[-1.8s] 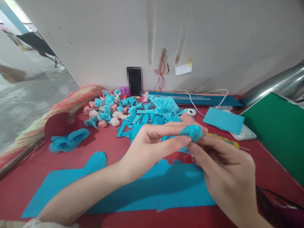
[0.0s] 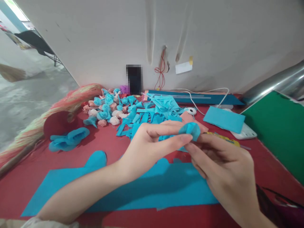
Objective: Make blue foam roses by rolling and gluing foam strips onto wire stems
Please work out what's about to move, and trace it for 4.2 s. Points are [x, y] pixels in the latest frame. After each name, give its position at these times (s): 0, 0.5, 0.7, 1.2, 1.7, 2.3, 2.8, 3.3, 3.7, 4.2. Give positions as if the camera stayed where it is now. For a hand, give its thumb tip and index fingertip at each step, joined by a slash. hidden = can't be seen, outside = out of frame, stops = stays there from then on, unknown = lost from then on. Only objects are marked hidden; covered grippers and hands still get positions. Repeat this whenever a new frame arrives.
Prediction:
blue foam rose bud: [190, 131] [190, 131] [190, 132] [199, 133] [201, 137] [199, 136] [201, 140] [194, 133] [203, 141] [205, 144]
left hand: [193, 138]/[203, 137] [194, 136]/[201, 134] [194, 138]/[202, 135] [191, 136]/[200, 141] [196, 144]/[199, 140] [191, 143]/[195, 141] [197, 154]/[203, 148] [193, 142]/[196, 140] [198, 146]/[206, 144] [203, 151]/[207, 151]
right hand: [182, 143]/[187, 149] [186, 143]/[181, 148] [186, 144]/[185, 154] [194, 145]/[203, 165] [194, 150]/[200, 169] [189, 146]/[193, 166] [191, 153]/[195, 172] [185, 150]/[187, 162] [188, 152]/[192, 169] [192, 153]/[193, 169]

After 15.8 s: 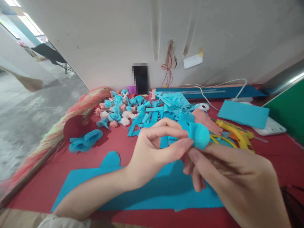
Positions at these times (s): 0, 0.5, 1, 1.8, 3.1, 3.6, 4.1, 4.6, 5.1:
blue foam rose bud: [199, 135] [196, 135] [197, 134] [207, 129] [200, 137] [198, 139] [200, 136] [203, 137] [203, 137]
left hand: [193, 141]/[197, 143] [191, 142]/[194, 143] [194, 140]/[194, 142] [178, 124]/[183, 144] [191, 147]/[190, 150] [189, 146]/[189, 150] [185, 139]/[194, 146] [194, 146]/[206, 148] [198, 147]/[205, 144]
right hand: [191, 150]/[194, 179] [189, 150]/[193, 179] [189, 149]/[192, 179] [195, 144]/[200, 175] [191, 148]/[196, 176] [191, 149]/[197, 175] [195, 151]/[209, 188] [193, 149]/[197, 176] [187, 152]/[188, 173]

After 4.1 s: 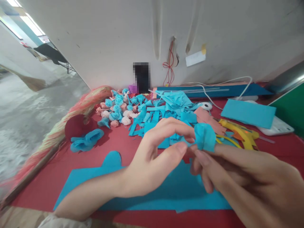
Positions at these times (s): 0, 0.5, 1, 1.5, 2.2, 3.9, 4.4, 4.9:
blue foam rose bud: [205, 137] [208, 138] [208, 139] [205, 138] [200, 142] [197, 147] [200, 143] [200, 141]
left hand: [189, 140]/[198, 148] [198, 148]/[212, 150] [203, 149]/[211, 146] [206, 152]/[207, 148] [215, 156]/[194, 151] [206, 168]/[212, 158] [208, 165]/[215, 139] [201, 162]/[214, 130]
right hand: [199, 154]/[214, 193] [197, 151]/[201, 180] [190, 155]/[191, 175] [197, 153]/[194, 171] [201, 151]/[190, 165] [200, 158]/[182, 161] [201, 150]/[195, 158] [198, 152]/[184, 153]

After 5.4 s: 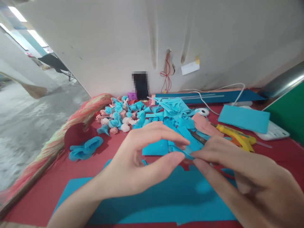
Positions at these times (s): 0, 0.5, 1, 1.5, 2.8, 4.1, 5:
blue foam rose bud: [188, 153] [183, 150] [192, 140] [220, 131] [185, 150] [191, 156] [191, 150]
left hand: [182, 156]/[194, 147] [160, 134]/[189, 139] [160, 148]/[183, 154] [166, 124]/[156, 150] [192, 159]/[185, 160] [191, 165]/[201, 164] [194, 161]/[195, 150]
right hand: [195, 161]/[191, 170] [198, 156]/[195, 173] [205, 146]/[202, 153] [212, 132]/[204, 137] [196, 156]/[194, 158] [200, 153]/[207, 171] [200, 149]/[201, 163]

